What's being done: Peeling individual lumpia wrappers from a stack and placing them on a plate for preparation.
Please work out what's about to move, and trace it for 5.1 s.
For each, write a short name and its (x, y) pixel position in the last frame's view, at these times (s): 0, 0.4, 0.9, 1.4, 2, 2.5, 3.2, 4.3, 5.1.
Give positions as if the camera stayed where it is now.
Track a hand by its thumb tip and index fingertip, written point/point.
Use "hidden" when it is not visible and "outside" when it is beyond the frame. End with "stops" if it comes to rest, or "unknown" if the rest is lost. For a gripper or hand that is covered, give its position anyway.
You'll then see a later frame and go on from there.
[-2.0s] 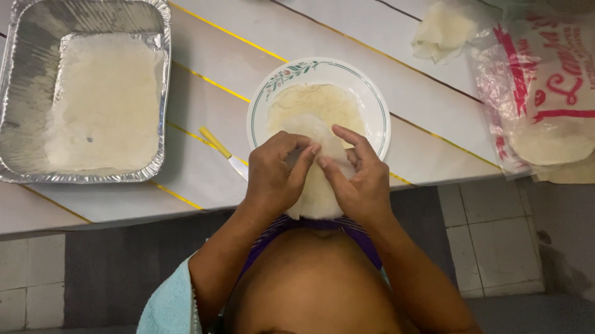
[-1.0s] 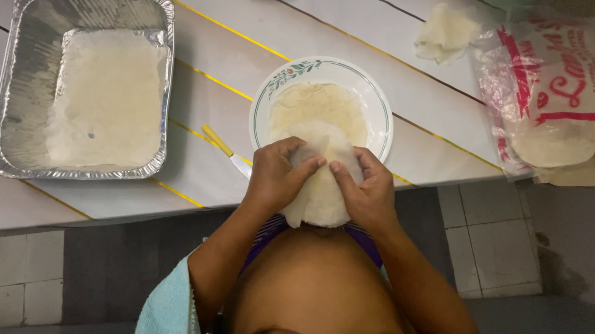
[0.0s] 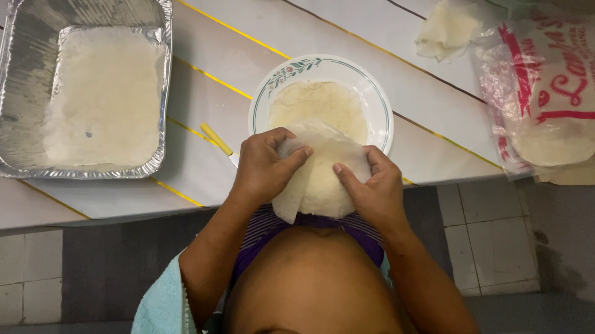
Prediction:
left hand: (302, 148)/(297, 143) (310, 153)/(304, 149) (316, 163)/(313, 155) (306, 158)/(303, 155) (312, 154)/(306, 144) (304, 146)/(298, 141) (301, 141)/(294, 133) (303, 136)/(295, 135) (325, 159)/(307, 137)
right hand: (335, 163)/(344, 156) (335, 167)/(346, 153) (333, 154)/(334, 153) (334, 152)/(337, 151) (332, 154)/(337, 152) (335, 151)/(342, 151) (345, 152)/(350, 152) (343, 143)/(347, 152) (343, 151)/(350, 148)

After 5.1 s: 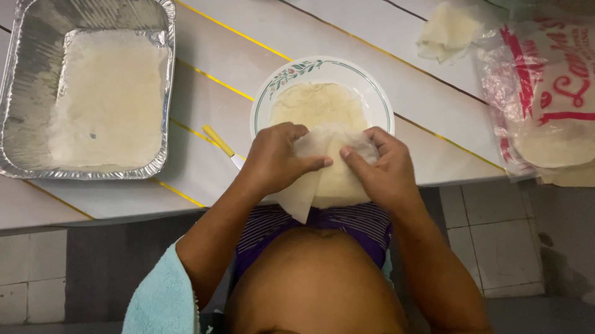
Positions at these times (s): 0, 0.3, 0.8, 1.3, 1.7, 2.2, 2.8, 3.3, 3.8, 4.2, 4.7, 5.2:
thin stack of lumpia wrappers: (327, 171) (331, 161) (328, 163) (323, 163) (326, 160) (333, 148) (328, 151) (326, 147) (326, 145) (330, 150) (323, 143) (328, 146)
left hand: (325, 159)/(307, 137) (325, 140)/(320, 123) (315, 137)/(312, 125) (305, 135)/(300, 122) (317, 140)/(306, 117) (332, 117)/(327, 99) (317, 117)/(315, 110) (311, 109)/(310, 106) (305, 106)/(303, 104) (323, 144)/(308, 108) (303, 135)/(292, 110) (302, 132)/(293, 104)
right hand: (343, 151)/(350, 148) (349, 142)/(360, 137) (346, 137)/(352, 138) (349, 137)/(356, 142) (345, 139)/(350, 143) (358, 125)/(366, 118) (357, 118)/(356, 120) (362, 117)/(361, 123) (367, 121)/(367, 126) (358, 130)/(361, 126) (342, 150)/(359, 127) (353, 156)/(368, 133)

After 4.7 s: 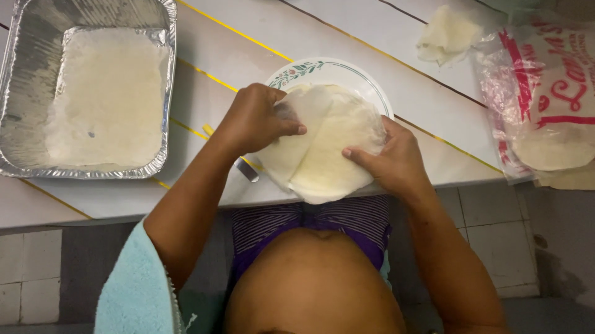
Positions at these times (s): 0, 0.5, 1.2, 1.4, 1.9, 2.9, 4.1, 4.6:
thin stack of lumpia wrappers: (324, 144) (328, 147) (334, 150) (335, 157) (326, 157) (331, 152) stops
yellow-handled knife: (238, 161) (238, 161) (238, 161) (238, 161) (238, 161) (231, 155) (264, 119) (258, 141)
left hand: (304, 136)/(292, 111) (303, 133)/(293, 105) (300, 134)/(295, 121) (330, 139)/(329, 132) (306, 133)/(298, 109) (227, 167)/(218, 148) (271, 123)/(268, 100) (253, 144)/(261, 131)
right hand: (342, 151)/(359, 128) (354, 157)/(368, 134) (350, 171)/(375, 149) (366, 169)/(417, 115) (339, 146)/(351, 132) (346, 118)/(351, 122) (348, 112)/(354, 116) (348, 114)/(354, 118)

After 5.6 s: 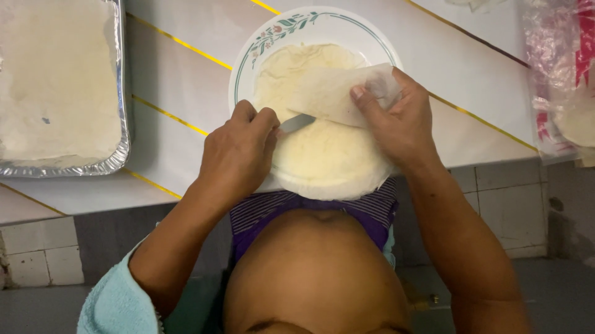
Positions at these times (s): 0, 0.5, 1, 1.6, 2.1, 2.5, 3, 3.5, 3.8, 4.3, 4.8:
yellow-handled knife: (283, 128) (286, 121) (290, 121) (289, 128) (278, 131) (283, 127) (289, 131) (283, 129) (255, 126) (221, 118) (247, 97)
left hand: (273, 133)/(272, 129) (271, 124)/(278, 125) (276, 120)/(285, 122) (277, 126)/(284, 128) (265, 131)/(270, 130) (272, 128)/(278, 128) (278, 131)/(285, 133) (270, 128)/(278, 127) (247, 127)/(249, 126) (225, 121)/(223, 109) (264, 111)/(261, 90)
right hand: (354, 87)/(358, 90) (352, 89)/(358, 92) (352, 84)/(359, 88) (354, 79)/(358, 84) (357, 77)/(361, 83) (354, 80)/(362, 85) (356, 80)/(363, 85) (366, 78)/(371, 82) (374, 75)/(375, 78) (355, 104)/(360, 70) (369, 67)/(363, 58)

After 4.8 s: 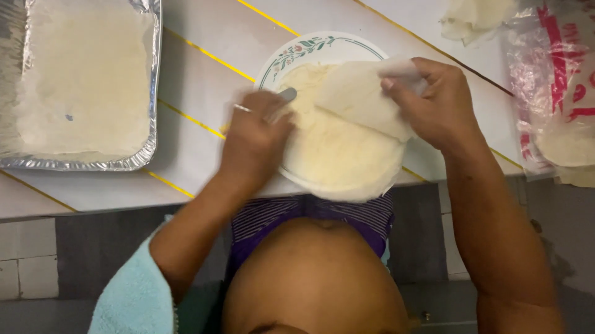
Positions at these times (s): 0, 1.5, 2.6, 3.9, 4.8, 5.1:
thin stack of lumpia wrappers: (348, 133) (357, 125) (362, 122) stops
yellow-handled knife: (276, 103) (287, 109) (323, 119) (328, 125) (330, 112) (332, 109)
left hand: (287, 117)/(284, 99) (295, 137)/(278, 115) (314, 124)/(316, 117) (318, 132)/(316, 125) (317, 119)/(319, 113) (321, 115)/(323, 109)
right hand: (386, 83)/(381, 76) (404, 71)/(405, 73) (402, 83)/(404, 74) (408, 83)/(411, 85) (413, 87)/(415, 88) (412, 89)/(413, 90)

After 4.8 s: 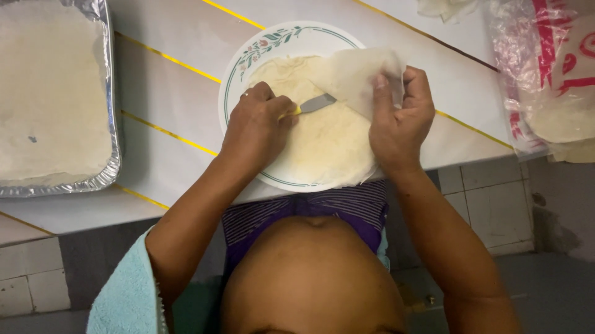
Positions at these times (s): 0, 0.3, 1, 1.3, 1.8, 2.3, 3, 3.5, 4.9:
thin stack of lumpia wrappers: (333, 117) (333, 117) (334, 116) (334, 116) (335, 112) (335, 110) (333, 115) (316, 98) (304, 94)
yellow-handled knife: (298, 109) (301, 106) (301, 107) (300, 109) (303, 127) (338, 142) (331, 135) (331, 135) (347, 118)
left hand: (290, 117)/(292, 111) (294, 113)/(295, 106) (292, 113)/(297, 109) (292, 113)/(294, 108) (293, 131)/(294, 127) (339, 154)/(324, 149) (343, 112)/(357, 55) (336, 65)/(312, 62) (315, 41)/(304, 38)
right hand: (382, 76)/(384, 76) (381, 78)/(382, 79) (386, 76)/(388, 77) (388, 77)/(390, 77) (390, 76)/(392, 78) (385, 79)/(389, 81) (361, 79)/(363, 77) (352, 51)/(354, 49) (351, 127)/(350, 113)

